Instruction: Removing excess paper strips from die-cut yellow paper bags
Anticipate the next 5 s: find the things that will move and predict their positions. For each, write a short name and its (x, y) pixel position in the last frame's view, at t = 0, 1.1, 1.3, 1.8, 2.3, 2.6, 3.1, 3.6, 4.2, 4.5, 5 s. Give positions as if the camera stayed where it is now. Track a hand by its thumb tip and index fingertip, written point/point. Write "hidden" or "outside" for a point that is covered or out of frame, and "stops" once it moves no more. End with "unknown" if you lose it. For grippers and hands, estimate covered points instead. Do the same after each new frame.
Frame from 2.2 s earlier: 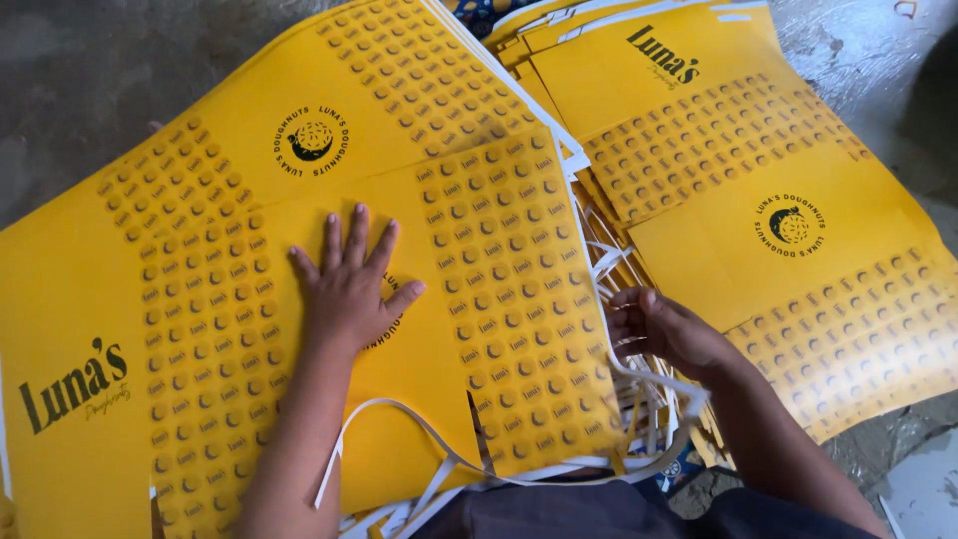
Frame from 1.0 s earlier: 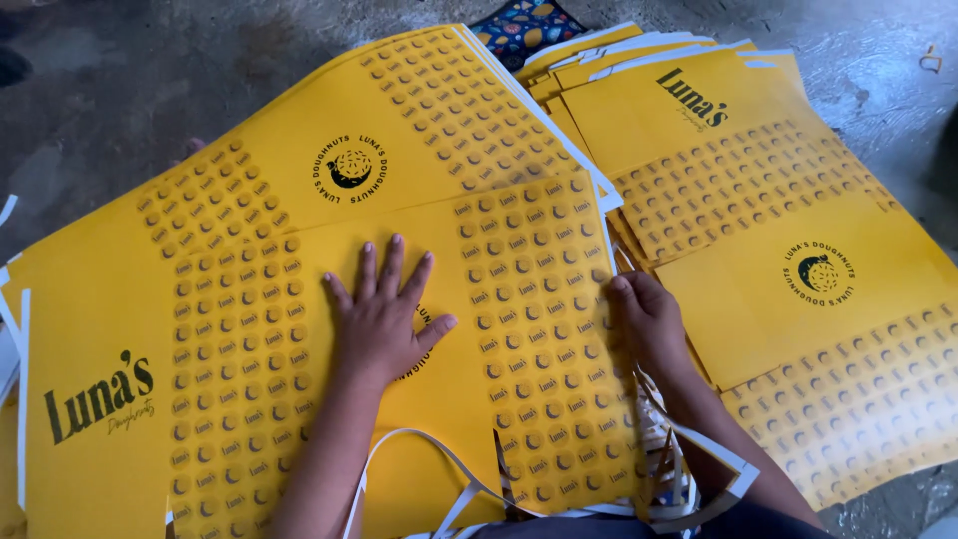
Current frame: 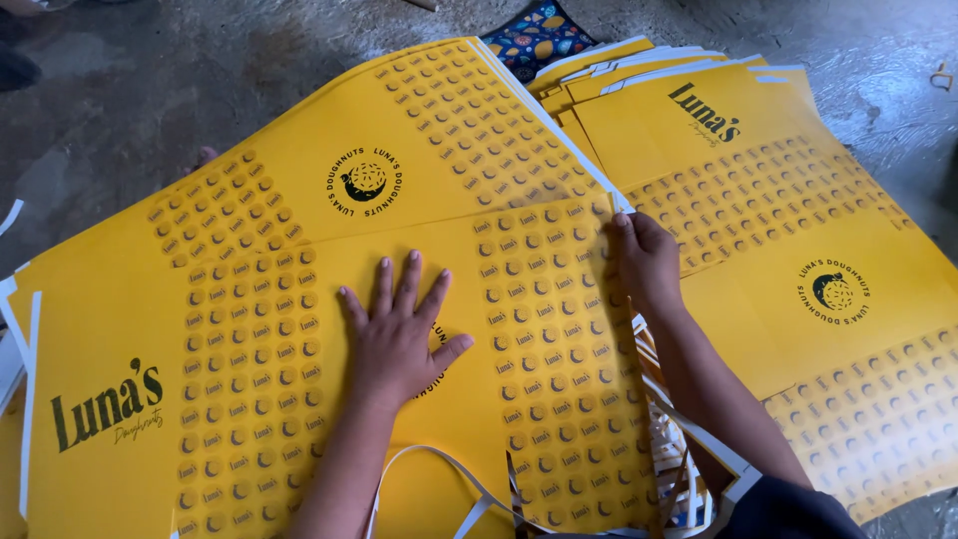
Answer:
yellow printed paper bag sheet: (326, 386) (341, 373) (446, 299) (821, 252) (827, 266) (627, 262) stops
yellow printed paper bag sheet: (295, 198) (295, 198) (295, 198) (295, 198) (295, 198) (295, 198) (295, 198) (295, 198) (281, 285) (317, 262) (379, 254)
white paper trim strip: (632, 284) (670, 386) (764, 506) outside outside outside hidden hidden hidden hidden hidden
left hand: (469, 339)/(445, 275) (514, 343)/(500, 276) (586, 410)/(598, 341) (594, 432)/(612, 378) (582, 427)/(593, 374) (570, 425)/(580, 375) (445, 449)/(443, 429) (267, 486)/(224, 453) (180, 505)/(174, 488) outside outside
right hand: (619, 218)/(607, 231) (645, 331)/(638, 330) (766, 345)/(762, 356) (952, 472)/(939, 467) (927, 485)/(910, 481) (938, 450)/outside (753, 379)/(777, 366) (623, 336)/(647, 290) (428, 337)/(413, 327) (449, 301)/(438, 307) (494, 337)/(466, 330)

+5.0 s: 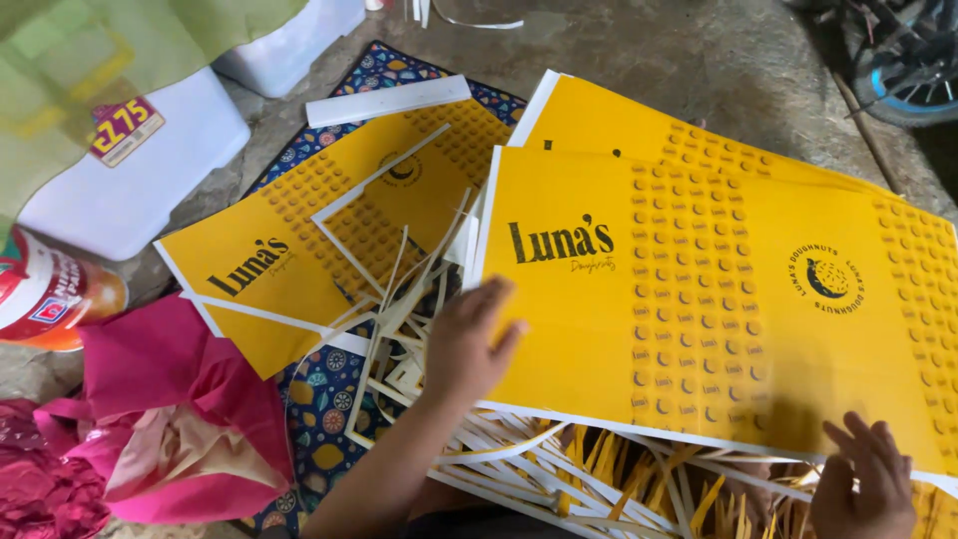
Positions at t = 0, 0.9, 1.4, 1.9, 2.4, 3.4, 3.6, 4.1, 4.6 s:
yellow printed paper bag sheet: (741, 299) (739, 291) (736, 290) (739, 290) (740, 298) (754, 313) (754, 313) (765, 315) (764, 320)
white paper trim strip: hidden (460, 290) (461, 291) (452, 331) (456, 357) (467, 393) (467, 393) (710, 438) (698, 463)
left hand: (520, 323)/(512, 289) (461, 303)/(460, 321) (470, 315)/(456, 343) (436, 317)/(442, 309) (470, 386)/(439, 338) (458, 372)/(432, 333) (580, 342)/(572, 305) (687, 299)/(666, 250) (685, 300)/(668, 252)
right hand: (835, 456)/(827, 429) (638, 328)/(641, 287) (637, 328)/(641, 288) (636, 324)/(642, 284) (637, 319)/(644, 281) (740, 365)/(711, 357) (682, 443)/(646, 445) (686, 430)/(664, 426) (681, 451)/(665, 462)

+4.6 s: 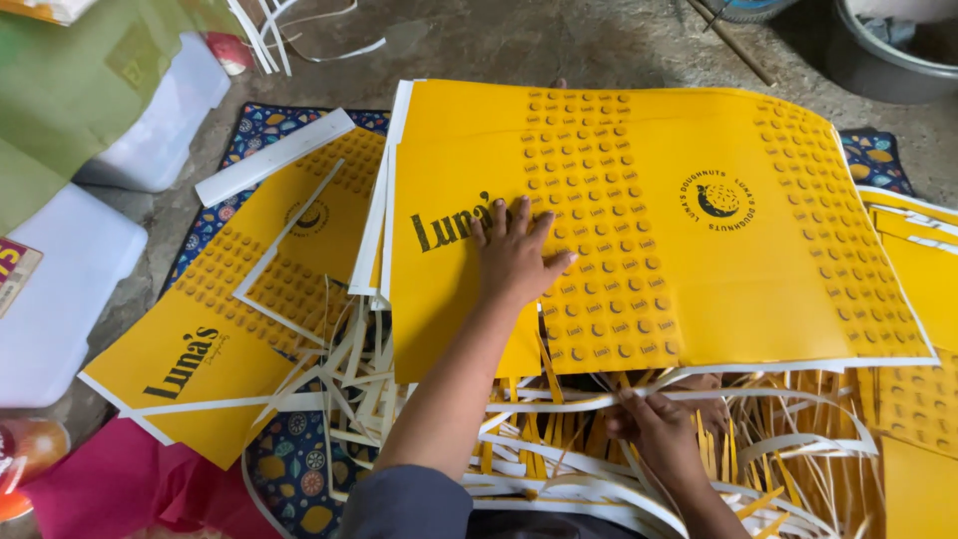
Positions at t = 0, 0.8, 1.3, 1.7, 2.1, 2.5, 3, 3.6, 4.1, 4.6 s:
yellow printed paper bag sheet: (647, 243) (653, 264) (648, 280) (651, 287) (628, 298) (627, 309) (600, 309) (587, 291) stops
white paper trim strip: (629, 395) (709, 399) (695, 410) (703, 412) (830, 483) (806, 506) outside outside stops
left hand: (575, 248)/(552, 209) (559, 289)/(548, 234) (680, 263)/(653, 206) (686, 260)/(656, 202) (651, 288)/(640, 227) (645, 295)/(640, 234) (606, 300)/(614, 241) (733, 296)/(702, 236) stops
right hand: (625, 387)/(616, 403) (710, 398)/(700, 401) (688, 405)/(673, 413) (698, 425)/(680, 440) (811, 478)/(789, 484) (787, 501)/(764, 517) outside/(783, 524) outside outside outside

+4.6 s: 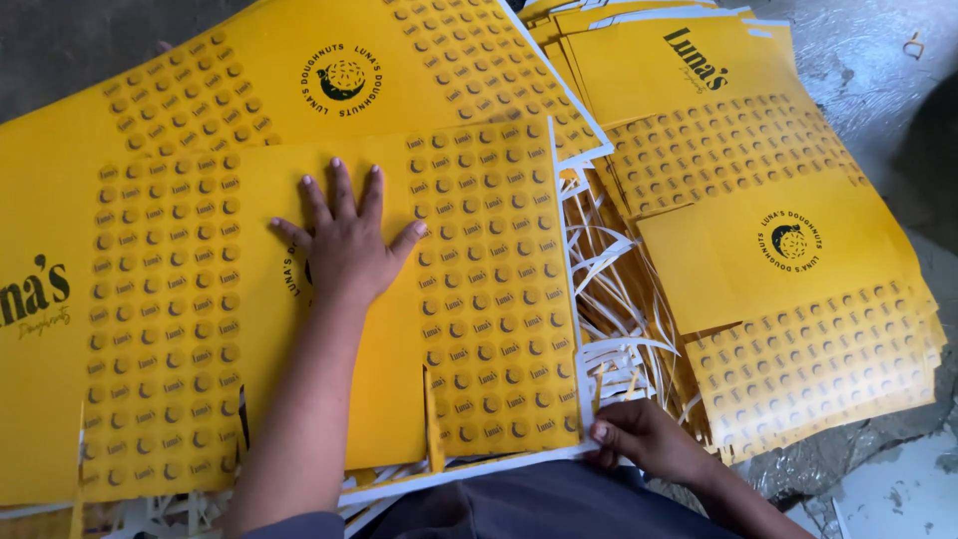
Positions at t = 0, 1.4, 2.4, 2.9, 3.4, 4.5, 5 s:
yellow printed paper bag sheet: (247, 311) (243, 305) (247, 305) (250, 305) (257, 306) (527, 199) (768, 188)
white paper trim strip: (590, 440) (566, 295) (569, 217) (568, 197) (573, 227) (724, 455) (738, 436)
left hand: (422, 223)/(373, 171) (418, 235)/(378, 182) (421, 238)/(379, 184) (425, 247)/(378, 185) (425, 251)/(379, 186) (474, 224)/(462, 163) (506, 290)/(502, 232)
right hand: (595, 427)/(598, 453) (551, 290)/(565, 319) (562, 201)/(546, 223) (568, 182)/(559, 189) (567, 150)/(560, 159) (778, 347)/(781, 361) (801, 394)/(800, 402)

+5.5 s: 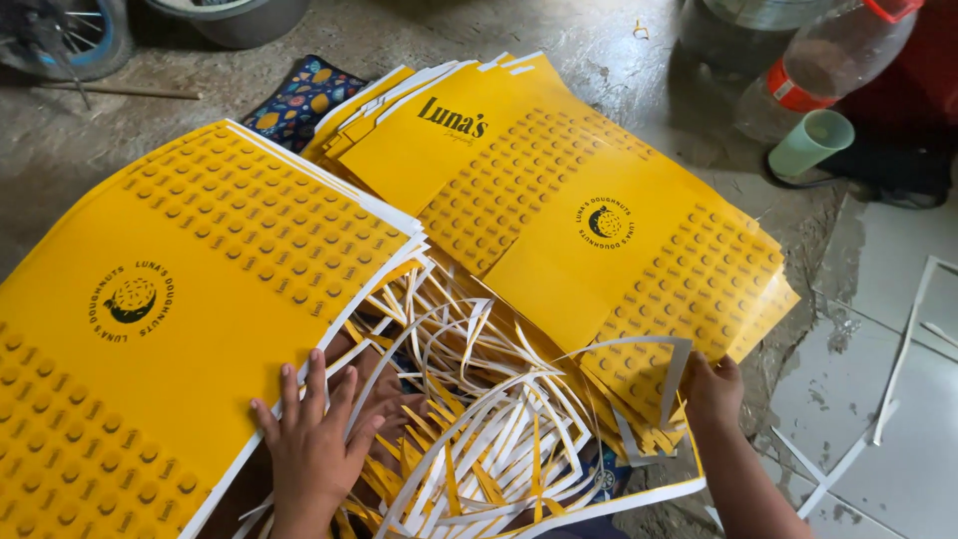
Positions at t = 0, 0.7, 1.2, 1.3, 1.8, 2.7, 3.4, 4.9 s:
yellow printed paper bag sheet: (105, 356) (105, 356) (105, 356) (105, 356) (126, 391) (134, 452) (191, 381) (132, 399)
left hand: (378, 421)/(354, 371) (270, 508)/(182, 489) outside outside outside outside outside outside
right hand: (696, 352)/(692, 352) (591, 373)/(582, 348) (336, 391)/(315, 386) (294, 442)/(258, 440) (277, 461)/(196, 474) (294, 482)/(255, 490) (135, 493)/(83, 481) (109, 504)/(45, 500)

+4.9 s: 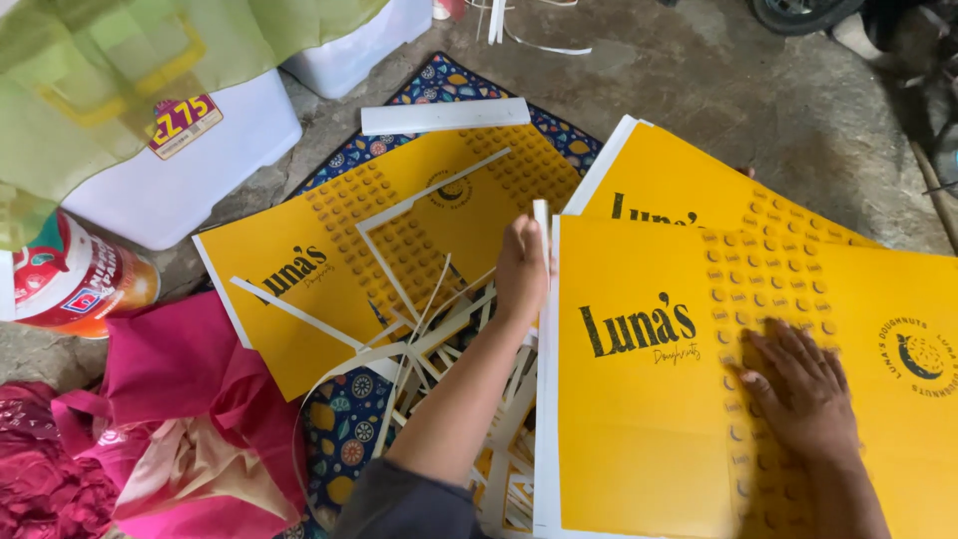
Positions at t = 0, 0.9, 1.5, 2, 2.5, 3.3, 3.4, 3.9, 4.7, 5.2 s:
yellow printed paper bag sheet: (823, 374) (830, 398) (834, 410) (838, 414) (849, 398) (860, 404) (863, 403) (877, 429) (898, 440) (889, 468)
white paper trim strip: (542, 277) (533, 323) (540, 395) (542, 395) (499, 398) (525, 451) (523, 452) (553, 464) outside outside
left hand: (535, 228)/(532, 220) (535, 342)/(533, 325) (542, 394)/(530, 365) (538, 399)/(520, 370) (511, 407)/(496, 377) (548, 491)/(496, 410) (546, 493)/(495, 412) (552, 436)/(528, 388) (745, 388)/(739, 340) (731, 399)/(734, 353)
right hand: (749, 380)/(755, 336) (747, 381)/(757, 341) (749, 380)/(759, 340) (748, 379)/(760, 341) (753, 375)/(765, 339) (758, 367)/(773, 334) (760, 367)/(775, 335) (847, 482)/(822, 483) outside outside

